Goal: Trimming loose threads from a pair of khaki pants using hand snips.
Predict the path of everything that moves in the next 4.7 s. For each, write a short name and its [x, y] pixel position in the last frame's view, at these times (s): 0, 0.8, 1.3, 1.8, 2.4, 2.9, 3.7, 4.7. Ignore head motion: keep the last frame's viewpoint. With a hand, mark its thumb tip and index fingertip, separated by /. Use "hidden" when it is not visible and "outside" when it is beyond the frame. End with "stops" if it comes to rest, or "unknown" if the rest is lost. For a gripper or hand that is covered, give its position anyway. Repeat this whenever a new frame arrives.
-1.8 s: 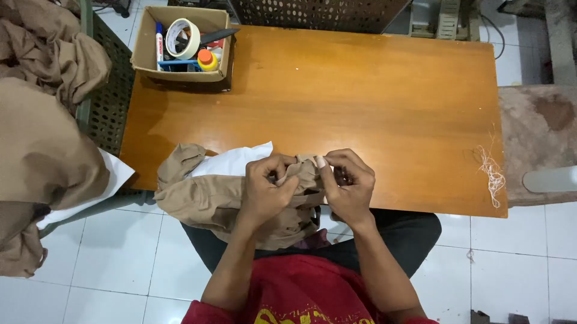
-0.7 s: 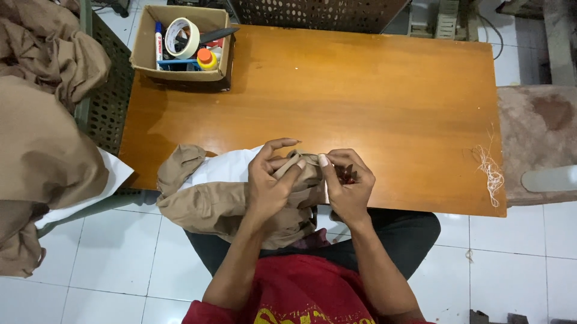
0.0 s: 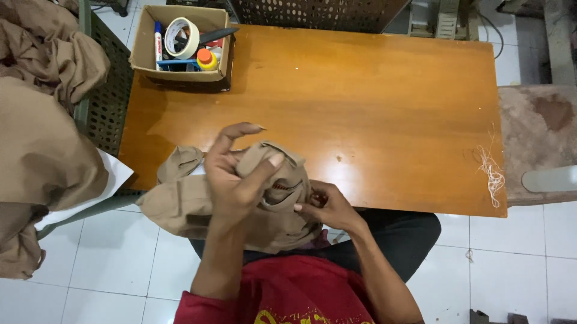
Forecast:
khaki pants with white pocket lining: [257, 205] [299, 154] [301, 159] [301, 164] [304, 172] [307, 176] [308, 172] [314, 171]
red-handled thread snips: [317, 199] [409, 108] [357, 186] [356, 197] [362, 204] [362, 204] hidden hidden
left hand: [280, 160]/[261, 132] [274, 103]/[267, 83] [321, 160]/[320, 143] [319, 173]/[324, 161] [317, 172]/[309, 163] [317, 172]/[308, 146] [329, 177]/[315, 149] [345, 183]/[309, 175]
right hand: [296, 207]/[296, 202] [393, 94]/[389, 99] [332, 172]/[335, 147] [338, 172]/[328, 172] [333, 185]/[333, 176] [330, 184]/[332, 178] [339, 185]/[336, 182] [362, 199]/[369, 181]

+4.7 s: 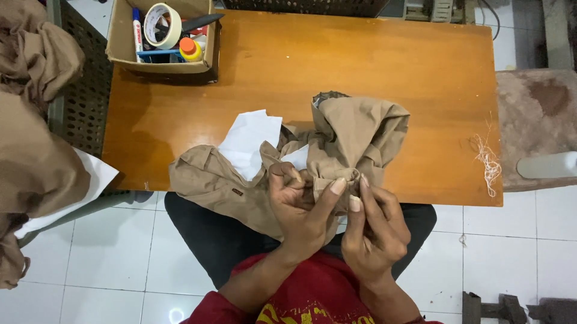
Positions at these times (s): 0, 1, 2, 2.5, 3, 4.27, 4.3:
khaki pants with white pocket lining: [307, 171] [308, 171] [305, 169] [303, 173] [294, 192] [293, 183] [292, 183]
red-handled thread snips: hidden hidden [362, 196] [353, 206] [390, 175] [398, 182] [397, 184]
left hand: [339, 183]/[302, 176] [339, 187]/[302, 184] [332, 183]/[301, 164] [305, 189]/[285, 148] [283, 192]/[263, 147] [273, 128]/[284, 130] [267, 128]/[282, 128]
right hand: [357, 199]/[364, 181] [356, 193]/[359, 183] [343, 182]/[347, 178] [324, 193]/[328, 194] [358, 163]/[358, 157] [370, 158]/[374, 160] [370, 159]/[373, 161]

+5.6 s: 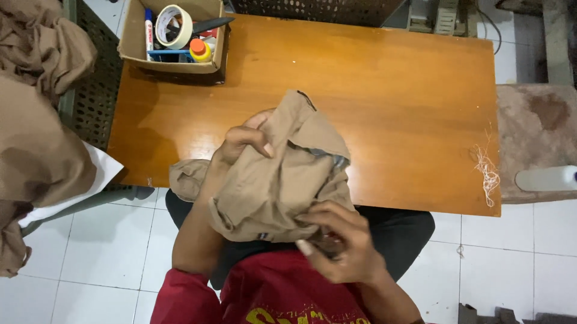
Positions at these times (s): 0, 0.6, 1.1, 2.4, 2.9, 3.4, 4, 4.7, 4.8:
khaki pants with white pocket lining: [279, 180] [279, 180] [279, 189] [312, 188] [286, 182] [281, 169] [281, 180] [268, 141] [258, 120]
red-handled thread snips: [332, 241] [370, 179] [380, 161] [384, 174] [395, 179] [337, 208] [325, 157] [450, 131] [468, 121]
left hand: [267, 149]/[292, 123] [270, 139]/[294, 116] [289, 153]/[292, 129] [321, 207]/[332, 169] [354, 224]/[356, 209] [291, 172]/[286, 172] [275, 187]/[272, 156] [143, 128]/[87, 87] [116, 102]/[75, 90]
right hand: [299, 242]/[300, 220] [344, 155]/[344, 149] [350, 144]/[347, 147] [355, 158]/[352, 172] [361, 158]/[359, 173] [313, 194]/[314, 199] [304, 162]/[309, 139] [408, 121]/[417, 116] [419, 104]/[424, 106]

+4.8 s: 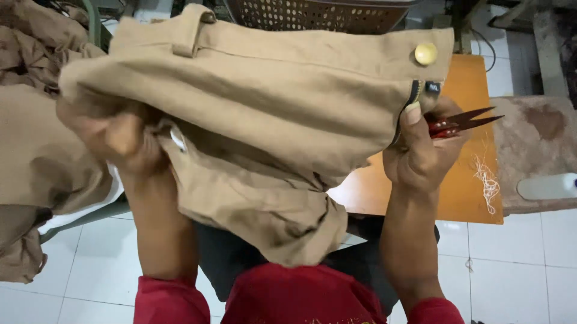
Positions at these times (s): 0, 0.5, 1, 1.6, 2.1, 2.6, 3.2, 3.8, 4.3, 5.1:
khaki pants with white pocket lining: [266, 126] [296, 154] [306, 157] [274, 162] [277, 177] [281, 181] [280, 178] [283, 179] [284, 182] [285, 189]
red-handled thread snips: [457, 124] [418, 111] [425, 119] [417, 162] [394, 164] [403, 173] [404, 169] [407, 170] [407, 165] [408, 164]
left hand: [139, 112]/[106, 101] [227, 99]/[215, 89] [268, 162]/[256, 132] [184, 157]/[179, 170] [212, 148]/[206, 149] [277, 147]/[282, 137] [273, 139]/[277, 129] [284, 145]/[290, 140] [282, 154]/[288, 141] [293, 170]/[295, 140]
right hand: [411, 110]/[417, 112] [387, 94]/[386, 100] [400, 101]/[397, 103] [402, 154]/[401, 157] [368, 155]/[369, 154] [385, 172]/[384, 159] [384, 165]/[382, 152] [386, 164]/[385, 150] [384, 157]/[382, 152] [388, 158]/[385, 155]

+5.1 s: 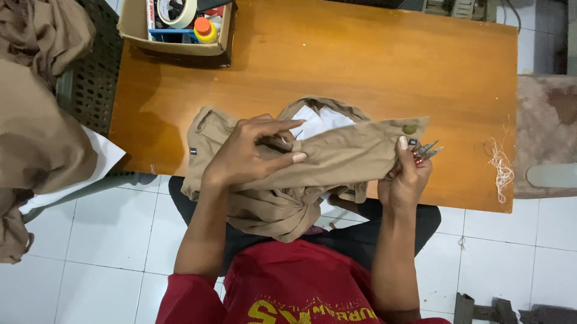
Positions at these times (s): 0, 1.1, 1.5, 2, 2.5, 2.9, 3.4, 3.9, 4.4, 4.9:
khaki pants with white pocket lining: [288, 176] [285, 179] [285, 181] [287, 186] [293, 190] [295, 175] [308, 176] [313, 171] [315, 164] [314, 164]
red-handled thread snips: [424, 152] [364, 179] [366, 174] [369, 167] [372, 174] [377, 198] [378, 196] [379, 194] [379, 193] [393, 187]
left hand: [300, 159]/[303, 124] [305, 136]/[311, 129] [306, 136]/[313, 132] [316, 163]/[327, 122] [319, 162]/[311, 131] [328, 169]/[307, 157] [346, 175]/[333, 164] [349, 178]/[339, 157] [351, 168]/[348, 138] [352, 170]/[355, 157]
right hand: [402, 145]/[398, 141] [332, 159]/[341, 149] [333, 160]/[334, 160] [342, 162]/[338, 159] [349, 171]/[343, 169] [355, 173]/[355, 172] [358, 175]/[357, 175] [368, 161]/[366, 162] [369, 156]/[365, 158] [366, 161]/[366, 164]

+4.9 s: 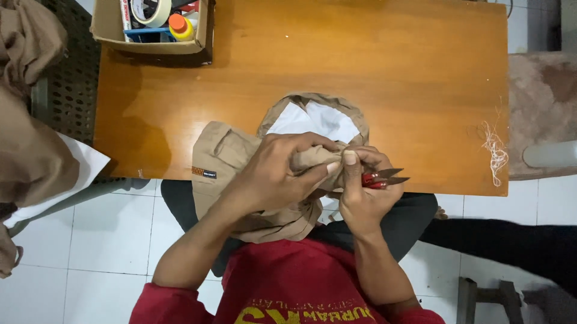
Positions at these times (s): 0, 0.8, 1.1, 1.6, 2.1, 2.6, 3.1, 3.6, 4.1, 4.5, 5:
red-handled thread snips: [380, 179] [369, 197] [370, 198] [370, 198] [367, 195] [372, 195] [369, 193] [365, 193] [379, 195] [374, 204] [376, 196]
left hand: [335, 164]/[339, 150] [336, 190]/[344, 182] [336, 193]/[348, 186] [344, 194]/[351, 185] [346, 201]/[350, 182] [339, 193]/[347, 181] [345, 203]/[350, 185] [344, 203]/[344, 191] [341, 188]/[340, 185] [334, 187]/[338, 179] [326, 181]/[333, 189]
right hand: [351, 153]/[352, 157] [372, 203]/[376, 186] [374, 200]/[378, 185] [374, 205]/[378, 188] [373, 203]/[375, 188] [380, 204]/[382, 187] [374, 201]/[377, 185] [371, 198]/[375, 187] [395, 205]/[396, 182] [346, 188]/[358, 176] [335, 182]/[339, 179]

